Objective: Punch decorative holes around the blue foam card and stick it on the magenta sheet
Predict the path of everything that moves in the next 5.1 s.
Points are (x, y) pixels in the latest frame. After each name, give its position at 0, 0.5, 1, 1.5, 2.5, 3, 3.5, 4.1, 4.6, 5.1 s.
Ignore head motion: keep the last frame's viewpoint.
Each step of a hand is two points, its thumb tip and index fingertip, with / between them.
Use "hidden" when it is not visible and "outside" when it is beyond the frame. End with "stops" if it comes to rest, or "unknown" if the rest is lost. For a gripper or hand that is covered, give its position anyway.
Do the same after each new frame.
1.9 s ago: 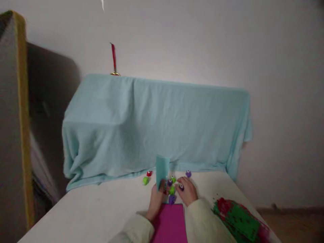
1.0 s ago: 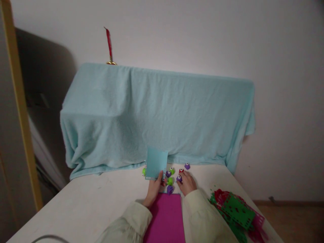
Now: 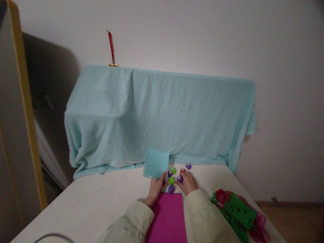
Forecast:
light blue foam card: (156, 163) (157, 163) (157, 164) (162, 165) (163, 165) (165, 166) stops
purple one-eyed craft punch: (180, 179) (180, 178) (182, 171) (179, 171) (177, 173) (176, 174) (176, 176) (176, 177) (176, 176) (178, 175)
right hand: (177, 182)/(179, 177) (179, 179)/(179, 176) (178, 173)/(180, 167) (179, 171)/(178, 167) (178, 173)/(176, 170) (176, 174)/(175, 173) (176, 174)/(175, 176) (175, 174)/(175, 176) (175, 174)/(175, 176) (178, 172)/(177, 174)

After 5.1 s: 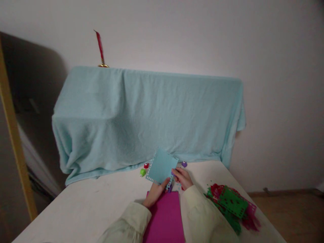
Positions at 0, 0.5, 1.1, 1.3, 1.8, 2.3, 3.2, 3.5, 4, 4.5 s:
light blue foam card: (162, 167) (162, 167) (163, 167) (162, 167) (163, 167) (164, 165) (162, 162) (154, 161) (156, 159) (158, 161)
right hand: (173, 170)/(173, 173) (172, 171)/(172, 173) (172, 171)/(172, 174) (172, 171)/(172, 174) (172, 172)/(172, 174) (172, 171)/(173, 174) (180, 165)/(176, 170) (179, 166)/(175, 168) (172, 173)/(173, 173) (172, 175)/(173, 176)

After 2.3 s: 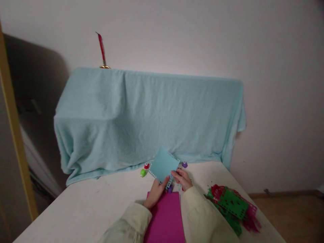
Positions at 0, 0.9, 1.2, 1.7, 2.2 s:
light blue foam card: (164, 166) (163, 163) (155, 162) (157, 160) (158, 161)
left hand: (169, 177)/(170, 178) (162, 173)/(164, 174) (161, 173)/(162, 178) (160, 172)/(161, 180) (164, 174)/(165, 178)
right hand: (173, 172)/(173, 174) (180, 166)/(176, 170) (179, 167)/(175, 169) (173, 174)/(174, 173) (173, 176)/(173, 177)

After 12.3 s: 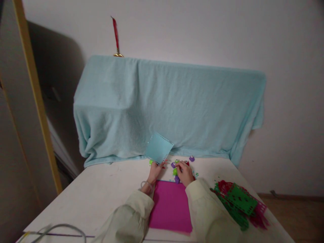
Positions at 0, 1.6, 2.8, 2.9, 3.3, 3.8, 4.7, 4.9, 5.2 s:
light blue foam card: hidden (161, 150) (165, 150) (165, 151) (165, 151) (166, 151) (169, 151) stops
green one-eyed craft punch: (175, 172) (182, 160) (177, 161) stops
right hand: (179, 167)/(175, 167) (185, 160)/(183, 156) (178, 165)/(179, 158) (178, 165)/(179, 158) (177, 166)/(178, 158) (177, 166)/(178, 159) (182, 159)/(177, 159) (181, 161)/(178, 161) (179, 163)/(177, 162)

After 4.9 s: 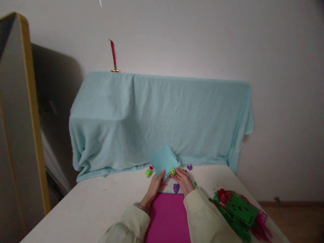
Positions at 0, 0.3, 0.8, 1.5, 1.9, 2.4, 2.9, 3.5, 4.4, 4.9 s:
light blue foam card: (165, 161) (167, 161) (168, 162) (169, 164) (169, 165) (167, 164) (168, 164) (169, 165) (169, 166) (167, 164)
left hand: (164, 171)/(166, 178) (165, 172)/(166, 181) (166, 173)/(167, 182) (167, 174)/(169, 174) (167, 174)/(170, 177) (166, 174)/(168, 182) (168, 175)/(168, 172) (168, 175)/(168, 170) (169, 176)/(169, 172) (169, 176)/(170, 182)

